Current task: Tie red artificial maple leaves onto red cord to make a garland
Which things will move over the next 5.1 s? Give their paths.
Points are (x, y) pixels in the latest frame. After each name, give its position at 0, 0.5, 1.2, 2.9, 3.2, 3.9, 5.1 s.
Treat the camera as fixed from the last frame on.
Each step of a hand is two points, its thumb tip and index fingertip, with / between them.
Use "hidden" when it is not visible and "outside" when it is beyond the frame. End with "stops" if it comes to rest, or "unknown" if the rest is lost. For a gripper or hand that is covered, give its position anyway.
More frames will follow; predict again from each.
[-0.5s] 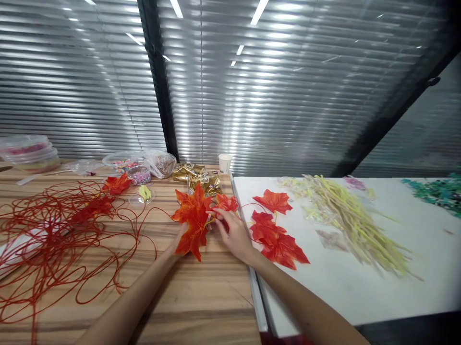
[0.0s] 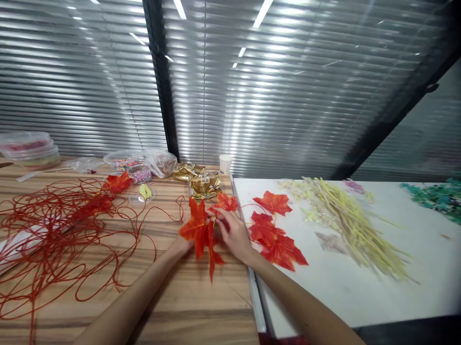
large red maple leaf cluster: (202, 231) (209, 229) (250, 206) (294, 242) (281, 261) (280, 240) (280, 240)
long tangled red cord: (63, 233) (63, 233) (41, 237) (32, 244) (40, 244) (9, 261) (26, 245)
right hand: (221, 222)/(213, 209) (225, 217)/(218, 208) (263, 195)/(261, 193) (309, 246)/(303, 233) (315, 265)/(286, 246) (177, 255)/(179, 232) (212, 210)/(207, 232)

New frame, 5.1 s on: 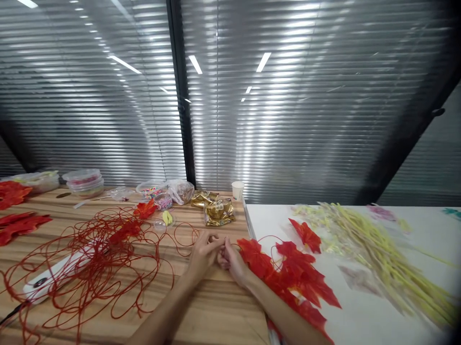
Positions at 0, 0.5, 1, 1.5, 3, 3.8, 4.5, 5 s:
long tangled red cord: (104, 257) (107, 258) (100, 258) (112, 250) (102, 259) (105, 252) (105, 251) (101, 255)
small yellow strip: (167, 218) (167, 218) (167, 218) (167, 218) (217, 258) (204, 228) (175, 210) (175, 210)
left hand: (221, 246)/(229, 242) (216, 244)/(222, 244) (219, 249)/(222, 248) (175, 205)/(172, 202) (220, 245)/(217, 239) (205, 232)/(206, 227) (164, 201)/(160, 193) (147, 211)/(141, 213)
right hand: (227, 236)/(224, 258) (222, 239)/(223, 252) (223, 236)/(223, 250) (223, 234)/(222, 246) (230, 231)/(228, 243) stops

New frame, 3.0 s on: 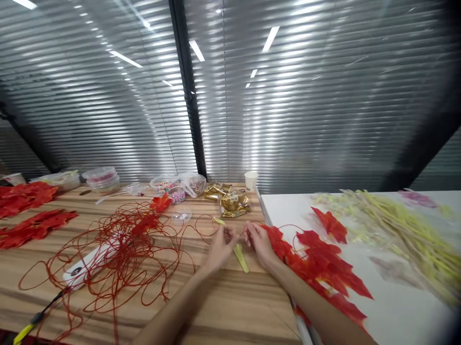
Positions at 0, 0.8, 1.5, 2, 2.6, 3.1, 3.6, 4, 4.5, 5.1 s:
long tangled red cord: (126, 251) (128, 245) (128, 244) (125, 248) (133, 263) (132, 256) (136, 248) stops
small yellow strip: (236, 249) (220, 220) (189, 203) stops
small red maple leaf sprig: (161, 203) (161, 203) (166, 203) (159, 198) (166, 191) (227, 212) (234, 240) (233, 243) stops
left hand: (238, 237)/(234, 230) (221, 224)/(221, 219) (177, 194)/(173, 186) (162, 204)/(156, 206) (169, 180)/(162, 181) (221, 190)/(226, 196) (243, 233)/(242, 230) stops

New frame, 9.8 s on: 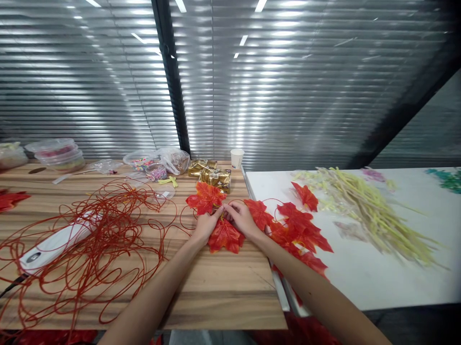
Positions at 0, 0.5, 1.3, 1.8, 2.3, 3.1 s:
left hand: (224, 206)/(223, 206) (223, 207)/(224, 210) (223, 208)/(225, 214) (223, 209)/(223, 221) stops

